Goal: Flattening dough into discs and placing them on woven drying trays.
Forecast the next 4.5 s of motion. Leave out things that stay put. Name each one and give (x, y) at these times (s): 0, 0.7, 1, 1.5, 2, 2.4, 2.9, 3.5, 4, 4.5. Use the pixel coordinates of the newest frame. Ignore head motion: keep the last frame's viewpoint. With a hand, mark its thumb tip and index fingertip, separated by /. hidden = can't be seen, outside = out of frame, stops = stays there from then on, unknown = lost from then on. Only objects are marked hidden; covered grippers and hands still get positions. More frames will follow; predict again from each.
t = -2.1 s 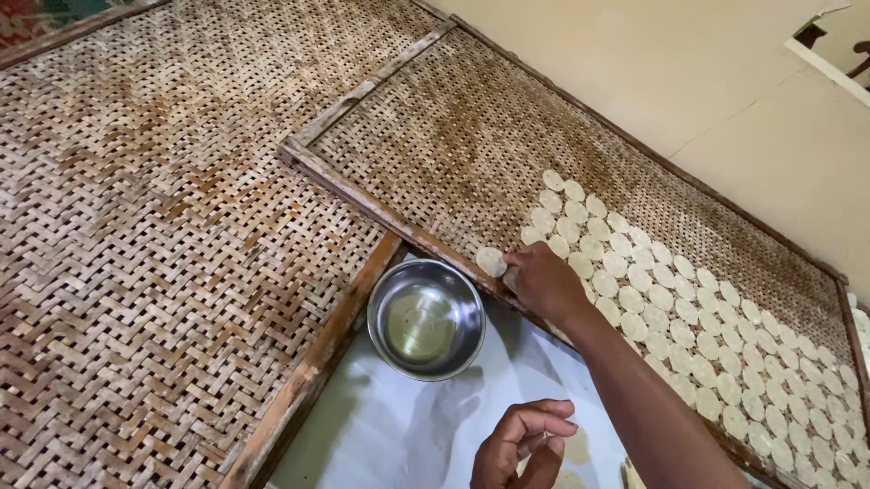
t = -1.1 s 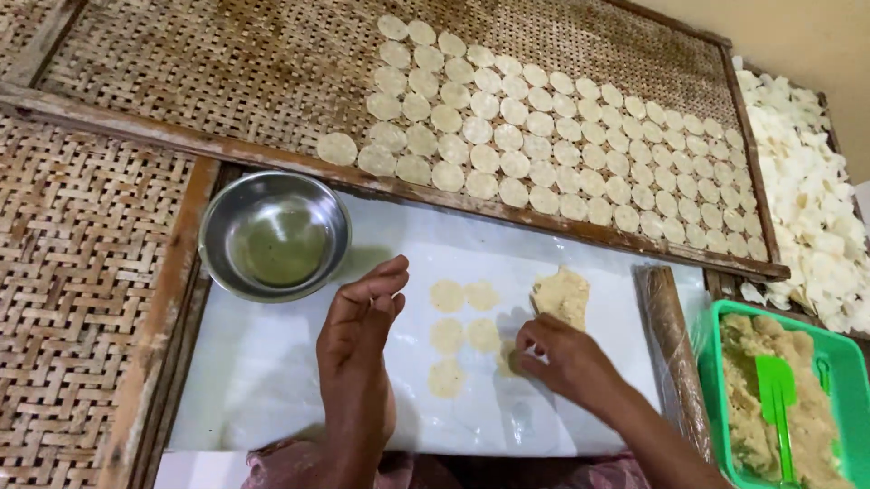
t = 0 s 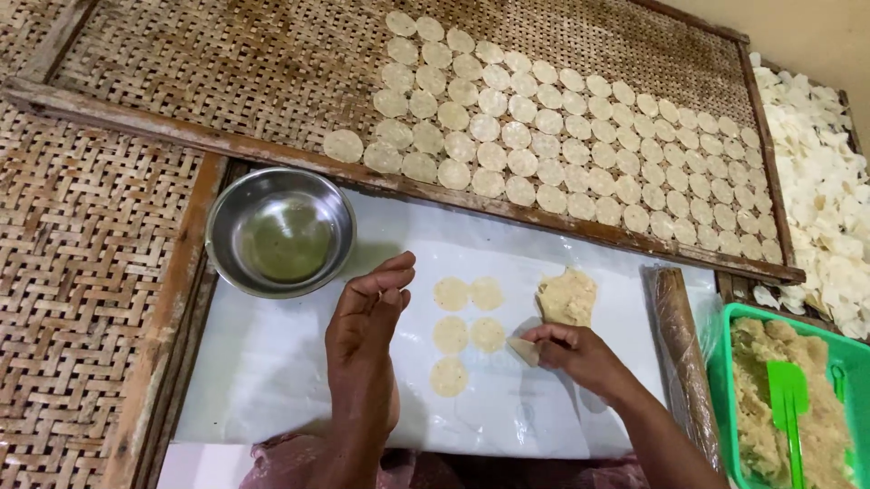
thin round dough disc: (523, 350) (431, 196) (286, 93) (334, 117) (349, 120) (349, 120) (351, 121) (358, 116) stops
left hand: (394, 291)/(404, 280) (455, 320)/(464, 313) (450, 323)/(457, 315) (448, 326)/(456, 319) (447, 325)/(457, 317) (448, 326)/(458, 320) (449, 328)/(460, 320) (353, 313)/(366, 290) (367, 300)/(378, 287) (374, 301)/(388, 286)
right hand: (539, 349)/(527, 343) (479, 179)/(458, 182) (341, 89)/(327, 80) (377, 114)/(375, 110) (392, 118)/(383, 116) (389, 125)/(382, 121) (390, 127)/(384, 124) (475, 190)/(466, 179) (510, 360)/(518, 345) (493, 355)/(489, 334)

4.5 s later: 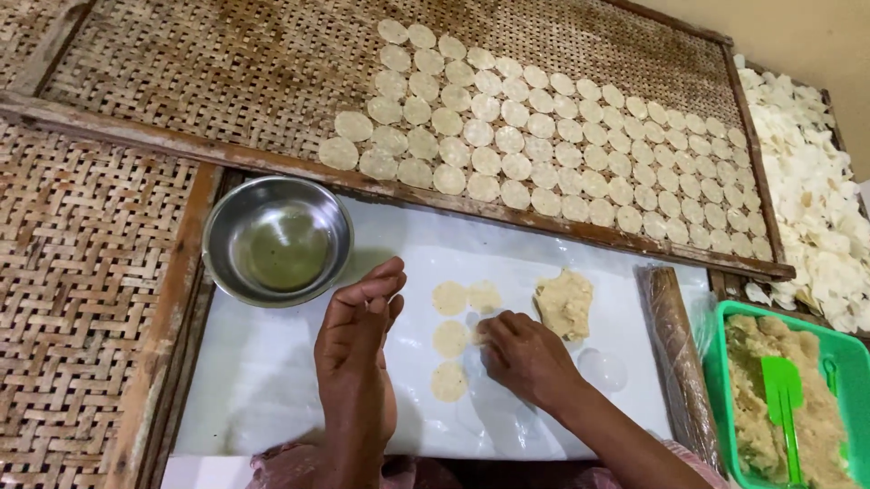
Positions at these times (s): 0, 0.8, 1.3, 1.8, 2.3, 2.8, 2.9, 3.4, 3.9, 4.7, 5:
thin round dough disc: (481, 336) (493, 331) (478, 299) (288, 68) (329, 90) (339, 90) (341, 91) (341, 89) (351, 95) stops
left hand: (375, 298)/(388, 284) (378, 304)/(389, 288) (398, 317)/(401, 303) (428, 331)/(431, 321) (434, 332)/(439, 323) (437, 339)/(440, 325) (434, 338)/(439, 325) (437, 341)/(440, 327) (341, 344)/(369, 309) (372, 318)/(386, 304) (374, 319)/(388, 302)
right hand: (488, 350)/(484, 331) (511, 314)/(500, 324) (502, 279)/(494, 283) (338, 69)/(320, 61) (373, 88)/(365, 89) (379, 97)/(372, 92) (385, 99)/(376, 95) (386, 101)/(377, 98) (440, 157)/(432, 142) (494, 328)/(502, 309) (502, 316)/(495, 303)

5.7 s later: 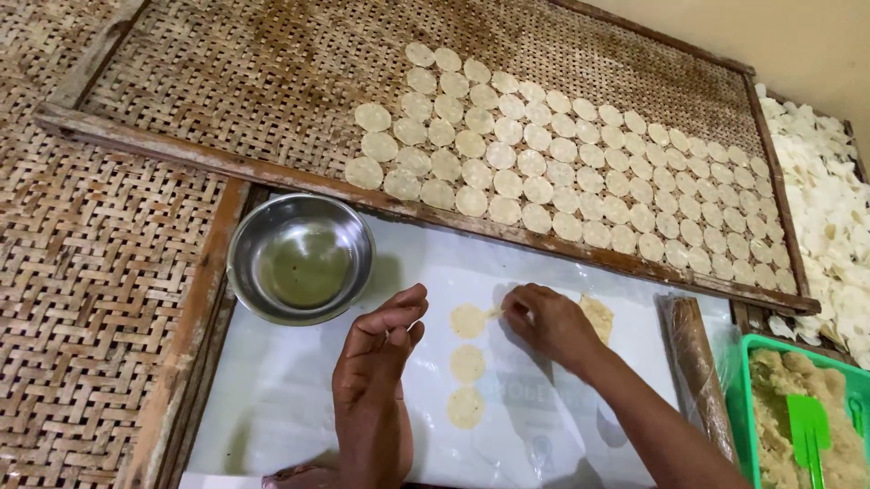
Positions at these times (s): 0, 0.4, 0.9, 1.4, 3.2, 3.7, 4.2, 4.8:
thin round dough disc: (496, 312) (499, 303) (511, 306) (490, 331) (389, 92) (388, 94) (397, 93) (397, 93)
left hand: (401, 332)/(410, 317) (405, 336)/(413, 314) (429, 330)/(430, 295) (438, 330)/(449, 299) unknown
right hand: (509, 316)/(510, 309) (510, 303)/(501, 297) (526, 294)/(509, 291) (516, 316)/(488, 299) (414, 95)/(407, 90) (413, 97)/(405, 91) (424, 99)/(417, 92) (511, 317)/(511, 312)

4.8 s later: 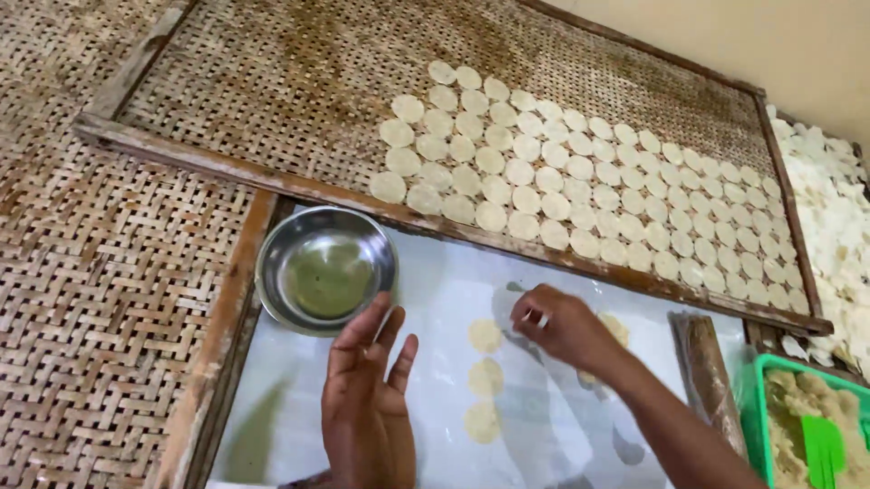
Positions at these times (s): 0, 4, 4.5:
right hand: (518, 325)/(518, 319) (472, 111)/(461, 97) (516, 383)/(520, 373)

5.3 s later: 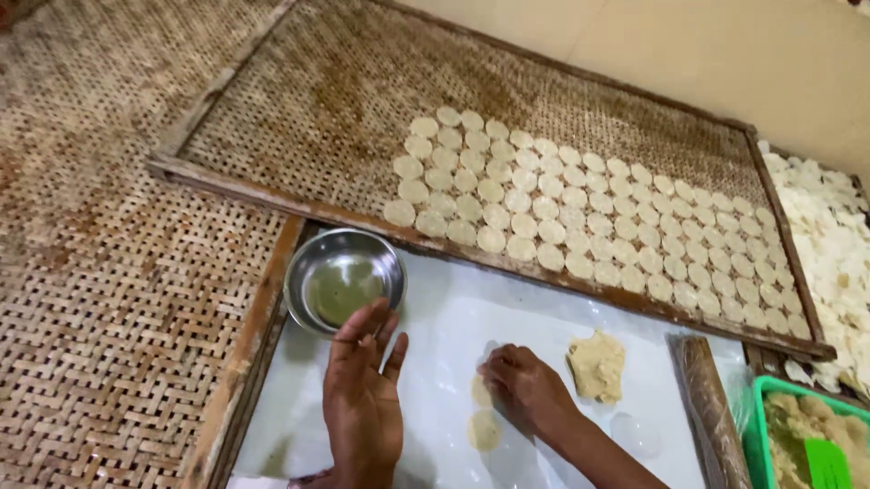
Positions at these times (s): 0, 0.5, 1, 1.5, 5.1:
thin round dough disc: (483, 388) (480, 393) (464, 365) (447, 334) (429, 101)
left hand: (360, 340)/(363, 310) (392, 341)/(397, 316) (416, 344)/(433, 331) (385, 341)/(407, 307) unknown
right hand: (491, 381)/(484, 369) (490, 390)/(483, 379) (486, 369)/(480, 355) (491, 368)/(476, 342) (460, 104)/(445, 83)

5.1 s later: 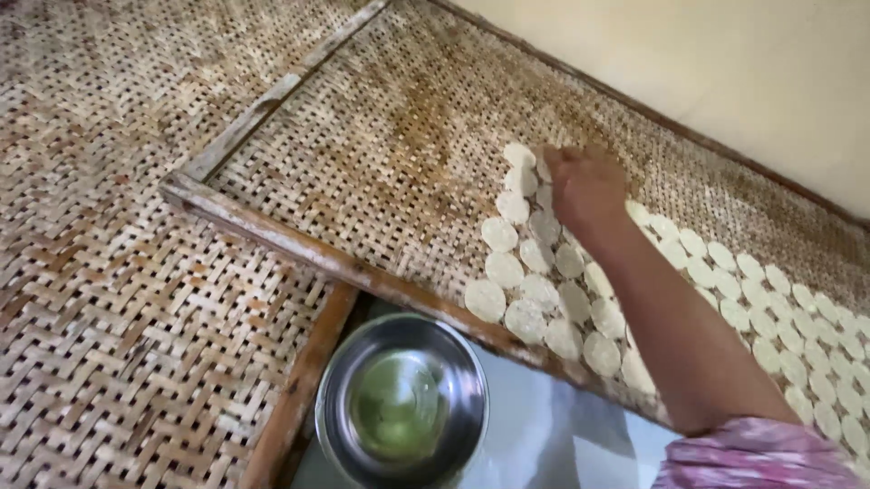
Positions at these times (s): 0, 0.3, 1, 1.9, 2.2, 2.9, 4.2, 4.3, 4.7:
thin round dough disc: outside outside outside outside outside outside outside outside (424, 292)
right hand: (563, 177)/(547, 147) (630, 364)/(601, 334) outside outside outside outside outside outside (449, 319)/(437, 279)

